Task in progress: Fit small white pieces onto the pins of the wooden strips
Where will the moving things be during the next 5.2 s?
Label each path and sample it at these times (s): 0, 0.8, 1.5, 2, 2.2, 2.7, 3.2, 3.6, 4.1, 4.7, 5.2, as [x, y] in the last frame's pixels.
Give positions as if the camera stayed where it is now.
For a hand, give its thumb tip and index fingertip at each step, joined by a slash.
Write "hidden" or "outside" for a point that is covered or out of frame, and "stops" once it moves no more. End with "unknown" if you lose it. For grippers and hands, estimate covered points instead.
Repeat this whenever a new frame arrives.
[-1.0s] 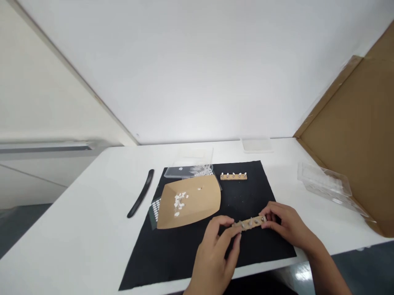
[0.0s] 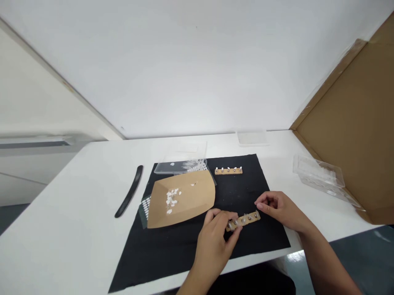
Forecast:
right hand: [256, 206]/[255, 205] [253, 216]/[257, 218] [254, 216]/[260, 217] [258, 218]/[256, 202] [258, 223]/[252, 212] [257, 225]/[251, 222] [257, 223]/[249, 218] [258, 223]/[250, 220] [259, 224]/[251, 224] [255, 224]/[249, 225] [252, 223]/[243, 218]

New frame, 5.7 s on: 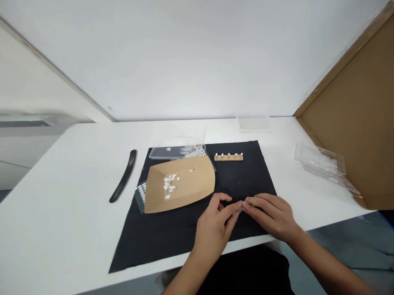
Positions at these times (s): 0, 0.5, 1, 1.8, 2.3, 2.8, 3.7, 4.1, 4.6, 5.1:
left hand: [236, 209]/[242, 204] [235, 209]/[239, 198] [236, 209]/[236, 196] [237, 211]/[237, 204] [236, 213]/[240, 204] [235, 213]/[240, 203] [236, 211]/[240, 202] [232, 214]/[230, 204] [229, 216]/[232, 205] [227, 219]/[232, 205]
right hand: [251, 210]/[244, 207] [250, 210]/[243, 208] [248, 210]/[244, 209] [247, 211]/[241, 207] [245, 213]/[239, 207] [243, 217]/[239, 214] [239, 216]/[243, 220] [239, 214]/[243, 217] [239, 215]/[236, 214] [234, 219]/[230, 216]

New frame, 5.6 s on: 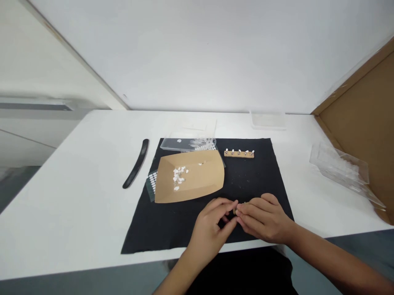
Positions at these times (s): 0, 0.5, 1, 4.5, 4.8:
left hand: [235, 217]/[241, 204] [235, 215]/[240, 202] [238, 215]/[236, 199] [233, 239]/[240, 236] [231, 236]/[236, 236]
right hand: [239, 218]/[239, 218] [255, 206]/[257, 194] [263, 208]/[265, 192] unknown

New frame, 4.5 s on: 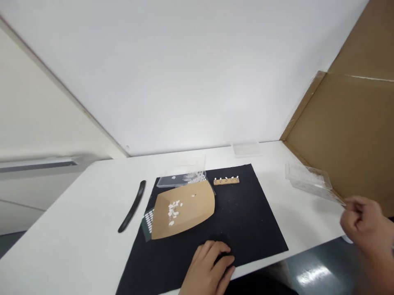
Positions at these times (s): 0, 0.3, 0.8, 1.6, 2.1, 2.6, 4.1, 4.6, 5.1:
wooden strip with white-tipped pins: [227, 181] [227, 181] [227, 181] [227, 181] [227, 181] [227, 181] [225, 181] [226, 184] [225, 206]
brown paper tray: [183, 210] [183, 210] [183, 210] [186, 205] [186, 185] [205, 154] [209, 154] stops
small white piece: [215, 179] [215, 179] [215, 179] [215, 179] [215, 179] [215, 179] [215, 179] [214, 182] [212, 208]
left hand: [228, 264]/[234, 260] [226, 261]/[231, 262] [194, 273]/[213, 257] [181, 230]/[182, 226] [171, 206]/[179, 202] [196, 167]/[200, 168] [209, 194]/[216, 192] [211, 190]/[215, 189] [223, 209]/[223, 192]

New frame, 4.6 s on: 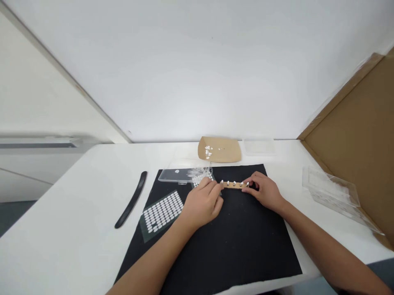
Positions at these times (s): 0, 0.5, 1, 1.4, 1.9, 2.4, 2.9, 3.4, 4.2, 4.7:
wooden strip with white-tipped pins: [235, 185] [233, 212] [234, 212] [234, 212] [234, 213] [234, 216] stops
brown paper tray: [219, 150] [219, 150] [219, 150] [219, 150] [223, 149] [232, 177] [236, 178] stops
small white piece: [222, 182] [218, 213] [219, 213] [219, 215] [219, 216] [219, 217] [219, 218] [219, 218] hidden hidden
left hand: [219, 193]/[223, 191] [231, 216]/[232, 196] [231, 217]/[233, 205] [231, 219]/[233, 214] [230, 220]/[234, 210] [230, 224]/[235, 212] [234, 231]/[233, 207] [227, 225]/[220, 216] [224, 210]/[225, 207] [222, 211]/[223, 215]
right hand: [243, 189]/[243, 184] [244, 217]/[244, 209] [249, 219]/[247, 198] [251, 172]/[250, 162] [239, 166]/[237, 165] [257, 190]/[251, 189] [262, 193]/[257, 188] [262, 195]/[257, 186] [256, 193]/[253, 190] [257, 193]/[252, 189]

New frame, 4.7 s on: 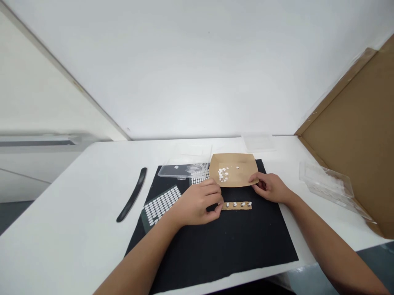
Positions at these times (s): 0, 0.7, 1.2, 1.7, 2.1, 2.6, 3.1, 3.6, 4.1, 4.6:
wooden strip with white-tipped pins: [235, 206] [235, 206] [236, 205] [236, 206] [236, 206] [236, 206] [236, 206] [235, 207] [236, 207] [237, 216]
small white piece: hidden hidden hidden [220, 206] [221, 206] [221, 206] [221, 206] [220, 207] [221, 210] [219, 187]
left hand: [221, 203]/[223, 206] [220, 204]/[223, 208] [222, 204]/[221, 208] [220, 209]/[220, 207] [218, 206]/[220, 210] [217, 208]/[221, 208] [222, 206]/[221, 210] [222, 210]/[222, 210] [224, 210]/[221, 211] [220, 188]/[223, 189]
right hand: [255, 187]/[251, 183] [256, 187]/[250, 183] [256, 187]/[251, 183] [255, 188]/[250, 174] [262, 185]/[262, 166] [258, 191]/[252, 188] [259, 203]/[251, 198] [251, 214]/[246, 203] [246, 211]/[246, 203] [252, 220]/[246, 204]

